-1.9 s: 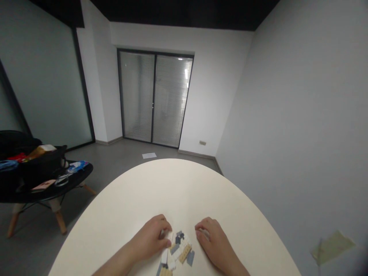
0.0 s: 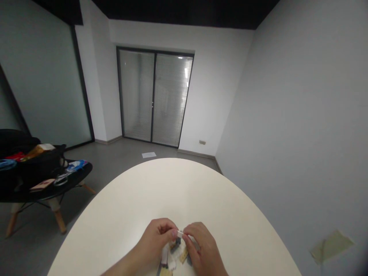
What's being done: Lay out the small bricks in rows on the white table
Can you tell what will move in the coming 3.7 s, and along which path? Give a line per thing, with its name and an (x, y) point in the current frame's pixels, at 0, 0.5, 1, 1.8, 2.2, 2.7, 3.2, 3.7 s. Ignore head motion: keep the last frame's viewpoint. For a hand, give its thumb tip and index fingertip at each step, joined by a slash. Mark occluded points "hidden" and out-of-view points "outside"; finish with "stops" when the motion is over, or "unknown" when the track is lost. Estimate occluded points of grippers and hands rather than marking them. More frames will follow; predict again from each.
white flat brick: (180, 232) (180, 236) (218, 214) (217, 210) (214, 210) stops
white flat brick: (164, 256) (164, 256) (164, 256) (164, 256) (164, 254) (165, 253) (166, 251) (172, 240)
left hand: (181, 232)/(177, 236) (179, 227)/(176, 227) (173, 220)/(173, 226) (168, 270)/(170, 249) (164, 272)/(170, 254) (164, 269)/(169, 257) (160, 265)/(171, 254) (173, 242)/(175, 231)
right hand: (186, 236)/(184, 239) (184, 237)/(180, 237) (221, 213)/(220, 214) (221, 215)/(216, 210) (220, 217)/(215, 211) (222, 217)/(216, 207) (220, 217)/(216, 208) (202, 224)/(199, 219)

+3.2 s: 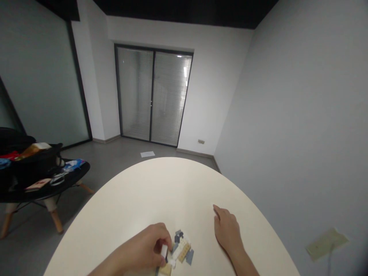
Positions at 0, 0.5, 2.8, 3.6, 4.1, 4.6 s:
white flat brick: (164, 251) (171, 240) (219, 211) (215, 209) stops
left hand: (158, 265)/(170, 253) (172, 241)/(173, 230) unknown
right hand: (219, 216)/(214, 207) (200, 223)/(198, 218) (224, 212)/(223, 213) (220, 213)/(218, 208) stops

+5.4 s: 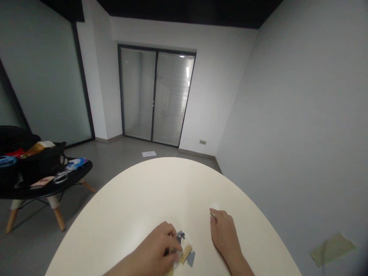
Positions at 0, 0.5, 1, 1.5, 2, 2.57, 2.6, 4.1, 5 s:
white flat brick: (173, 258) (173, 256) (174, 256) (174, 256) (175, 243) (177, 233) (177, 233) (181, 233) (222, 212)
left hand: (174, 258)/(183, 258) (164, 262)/(179, 259) (174, 273)/(181, 257) (172, 272)/(178, 256) (175, 243)/(178, 241) (181, 233)/(174, 231) (181, 233)/(174, 231) (177, 223)/(173, 224) (176, 222)/(172, 226)
right hand: (214, 216)/(210, 211) (205, 219)/(201, 219) (202, 220)/(198, 220) (202, 221)/(198, 219) (199, 224)/(194, 221) (181, 240)/(178, 236) (181, 240)/(179, 236) (186, 235)/(180, 236) (227, 215)/(226, 215)

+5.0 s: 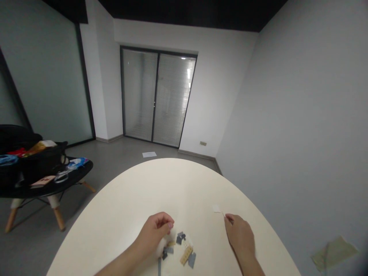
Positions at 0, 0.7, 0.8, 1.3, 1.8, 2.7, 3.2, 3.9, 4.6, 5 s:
tan flat brick: hidden hidden hidden hidden hidden (174, 257) (178, 251) (213, 217) stops
left hand: (177, 223)/(173, 227) (177, 223)/(173, 227) (177, 224)/(173, 227) (169, 258)/(172, 252) outside (164, 266)/(167, 256) (169, 257)/(171, 251) (167, 254)/(170, 253) (164, 257)/(171, 258) (159, 269)/(168, 273)
right hand: (228, 217)/(227, 217) (225, 218)/(223, 210) (225, 218)/(223, 210) (225, 219)/(222, 210) (217, 217)/(213, 211) (188, 243)/(187, 247) (185, 258)/(181, 253) (215, 217)/(214, 222) stops

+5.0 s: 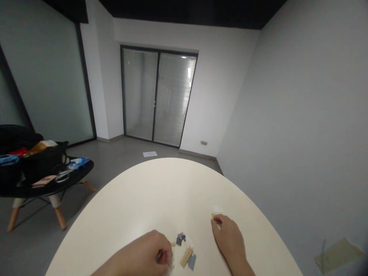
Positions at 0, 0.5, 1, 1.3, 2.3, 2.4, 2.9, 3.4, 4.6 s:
thin gray brick: (171, 253) (171, 253) (171, 253) (170, 253) (170, 252) (170, 252) (176, 245) (177, 244) (216, 218)
left hand: (159, 270)/(167, 274) (160, 249)/(167, 255) (161, 246)/(168, 251) (160, 252)/(171, 253) (160, 250)/(170, 252) (161, 251)/(169, 252) (167, 244)/(174, 247) (171, 244)/(179, 243) (170, 242)/(175, 246)
right hand: (215, 220)/(213, 220) (215, 221)/(212, 222) (213, 222)/(213, 222) (209, 220)/(207, 220) (195, 233)/(192, 236) (195, 233)/(192, 236) (184, 249)/(181, 247) (183, 248)/(179, 248) (219, 219)/(217, 221)

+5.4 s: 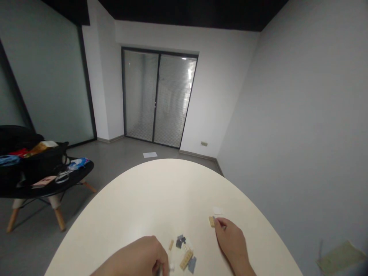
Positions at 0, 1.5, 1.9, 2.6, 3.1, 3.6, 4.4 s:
tan flat brick: hidden hidden hidden (172, 261) (177, 254) (177, 245) (212, 220)
left hand: outside (156, 275)/outside outside (169, 267)/(169, 262) (182, 256)/(174, 242) (176, 241)/(172, 236) (177, 234)/(171, 234)
right hand: (217, 219)/(215, 223) (201, 229)/(198, 232) (181, 259)/(181, 256) (183, 263)/(179, 266) (189, 264)/(181, 261) (183, 257)/(182, 257) (214, 225)/(215, 230)

